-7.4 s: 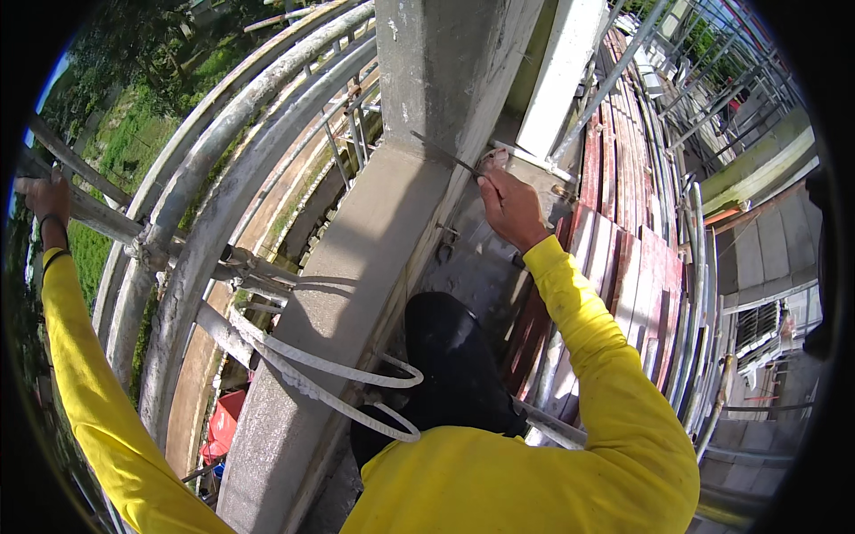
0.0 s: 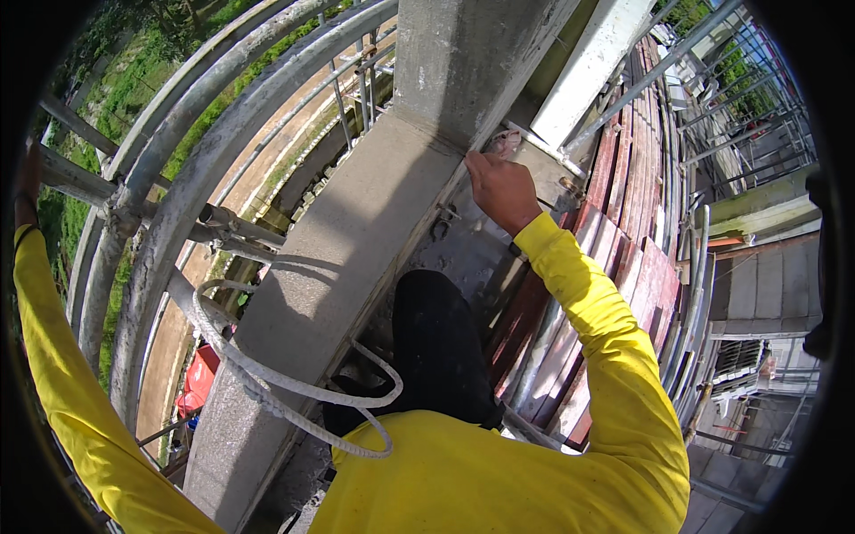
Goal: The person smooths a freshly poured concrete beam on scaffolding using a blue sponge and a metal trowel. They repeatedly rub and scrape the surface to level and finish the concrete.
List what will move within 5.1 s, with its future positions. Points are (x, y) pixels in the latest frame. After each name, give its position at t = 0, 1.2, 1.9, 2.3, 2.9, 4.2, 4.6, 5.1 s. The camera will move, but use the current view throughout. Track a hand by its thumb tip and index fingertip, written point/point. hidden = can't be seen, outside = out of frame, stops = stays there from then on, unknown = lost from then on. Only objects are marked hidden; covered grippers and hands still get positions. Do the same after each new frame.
thin flat metal scraper blade: (457, 151) (453, 156) (178, 83) (135, 279) (315, 160) (359, 169) (346, 174) (348, 179)
right hand: (472, 169)/(477, 165) (467, 180)/(465, 186) (168, 88)/(156, 113) (377, 163)/(399, 151) (679, 532)/(691, 528) outside stops

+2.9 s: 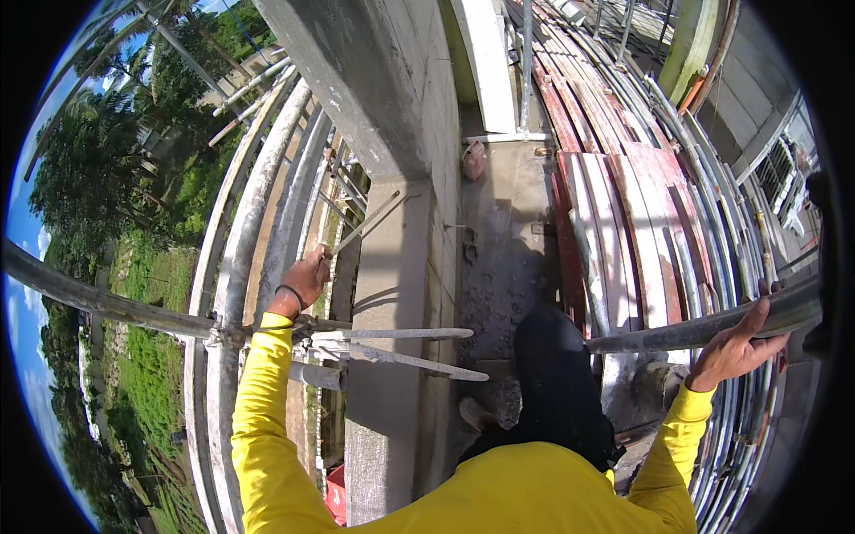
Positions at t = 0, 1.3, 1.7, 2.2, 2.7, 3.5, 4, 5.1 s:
thin flat metal scraper blade: (346, 242) (377, 233) (371, 241) (374, 242) (346, 243) (361, 189) (358, 184) (346, 186)
left hand: (325, 262)/(326, 259) (360, 255)/(356, 250) (356, 262)/(352, 256) (361, 264)/(356, 257) (335, 263)/(333, 262) (346, 195)/(350, 187) (338, 191)/(347, 183) (328, 192)/(335, 185)
right hand: (765, 304)/(783, 299) (773, 317)/(780, 315) (774, 324)/(780, 318) (772, 319)/(780, 315) (775, 314)/(779, 314) (770, 340)/(782, 322) (784, 321)/(786, 321) (784, 321)/(787, 315)

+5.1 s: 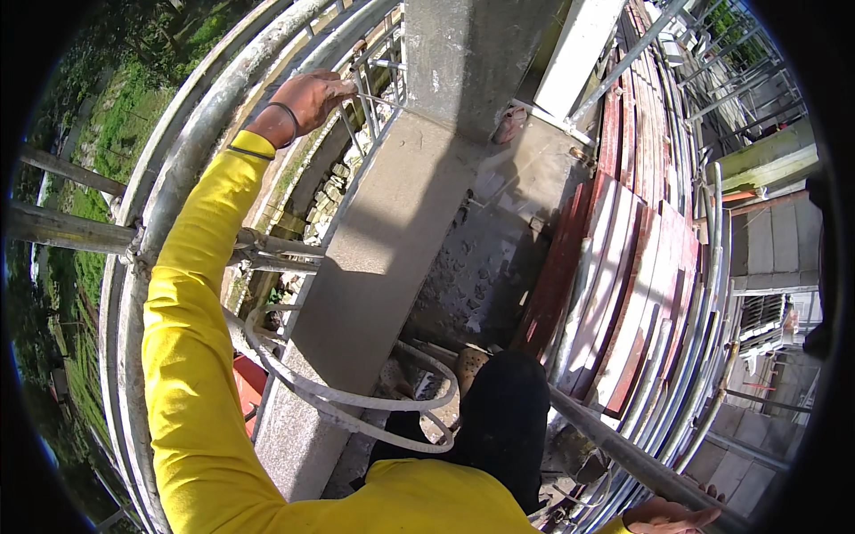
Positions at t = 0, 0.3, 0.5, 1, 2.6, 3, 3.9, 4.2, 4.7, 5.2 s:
thin flat metal scraper blade: (366, 97) (345, 93) (365, 96) (331, 87) (332, 95) (348, 96) (375, 98) (330, 98) (354, 163) (175, 49)
left hand: (339, 96)/(352, 90) (317, 93)/(325, 87) (335, 95)/(346, 89) (306, 84)/(314, 79) (305, 93)/(315, 88) (312, 91)/(320, 88) (348, 93)/(357, 92) (301, 96)/(309, 92) (324, 176)/(319, 186) (165, 114)/(166, 95)
right hand: (713, 500)/(718, 489) (714, 499)/(718, 488) (712, 499)/(718, 488) (715, 494)/(721, 483) (700, 513)/(716, 503) (689, 510)/(707, 513) (693, 521)/(704, 512) (696, 519)/(705, 508) (705, 499)/(711, 500) (705, 485)/(714, 490)

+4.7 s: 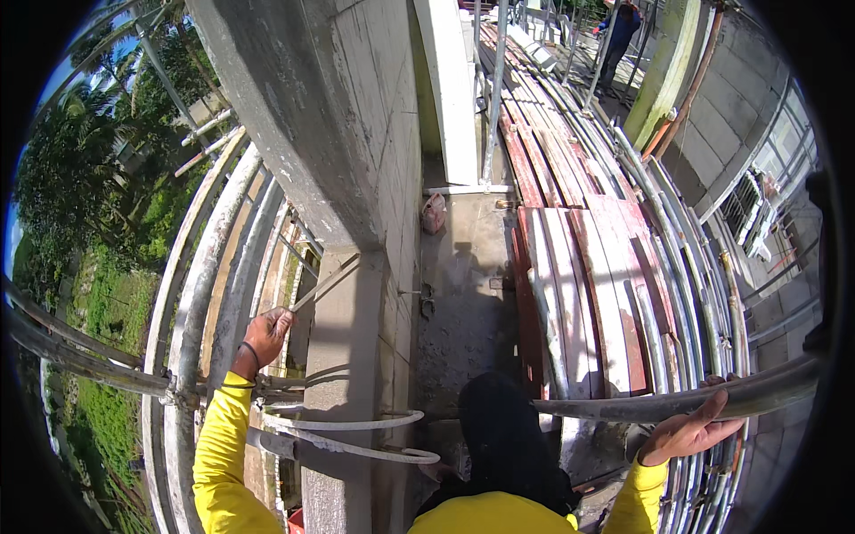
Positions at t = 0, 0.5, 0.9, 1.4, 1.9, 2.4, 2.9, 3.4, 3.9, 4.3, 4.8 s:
thin flat metal scraper blade: (307, 299) (168, 252) (183, 292) (309, 287) (342, 310) (334, 309) (330, 306) (345, 303) (340, 305) (332, 310) (314, 323)
left hand: (290, 315)/(290, 323) (175, 294)/(171, 282) (191, 322)/(187, 316) (308, 311)/(303, 311) (339, 323)/(329, 323) (329, 325)/(320, 324) (328, 318)/(319, 322) (341, 316)/(332, 319) (337, 319)/(332, 320) (328, 327)/(322, 331) (315, 343)/(307, 348)

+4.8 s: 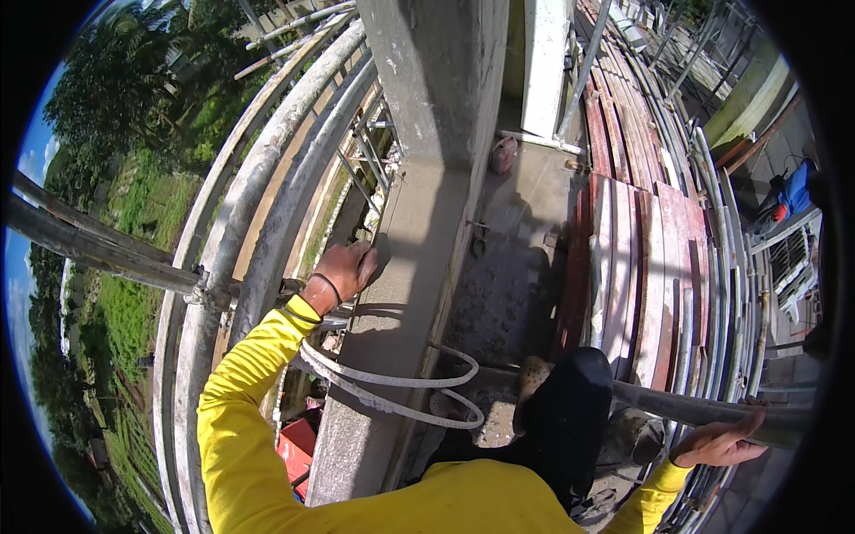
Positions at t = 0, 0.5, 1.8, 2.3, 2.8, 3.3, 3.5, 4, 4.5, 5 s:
thin flat metal scraper blade: (377, 234) (409, 221) (405, 208) (427, 176) (412, 180) (366, 241) (338, 205) (496, 414) (553, 436) (571, 419)
left hand: (373, 254)/(362, 258) (405, 234)/(396, 234) (382, 219)/(384, 211) (406, 180)/(405, 175) (395, 186)/(397, 181) (349, 247)/(346, 245) (307, 236)/(309, 232) (468, 454)/(465, 407) (508, 477)/(508, 455) (444, 518)/(439, 497)
right hand: (760, 412)/(768, 416) (760, 413)/(768, 418) (766, 406)/(775, 413) (760, 416)/(767, 419) (745, 430)/(741, 432) (741, 423)/(747, 420) (745, 421)/(759, 419) (705, 434)/(734, 428) (547, 453)/(533, 443) (593, 396)/(583, 394)

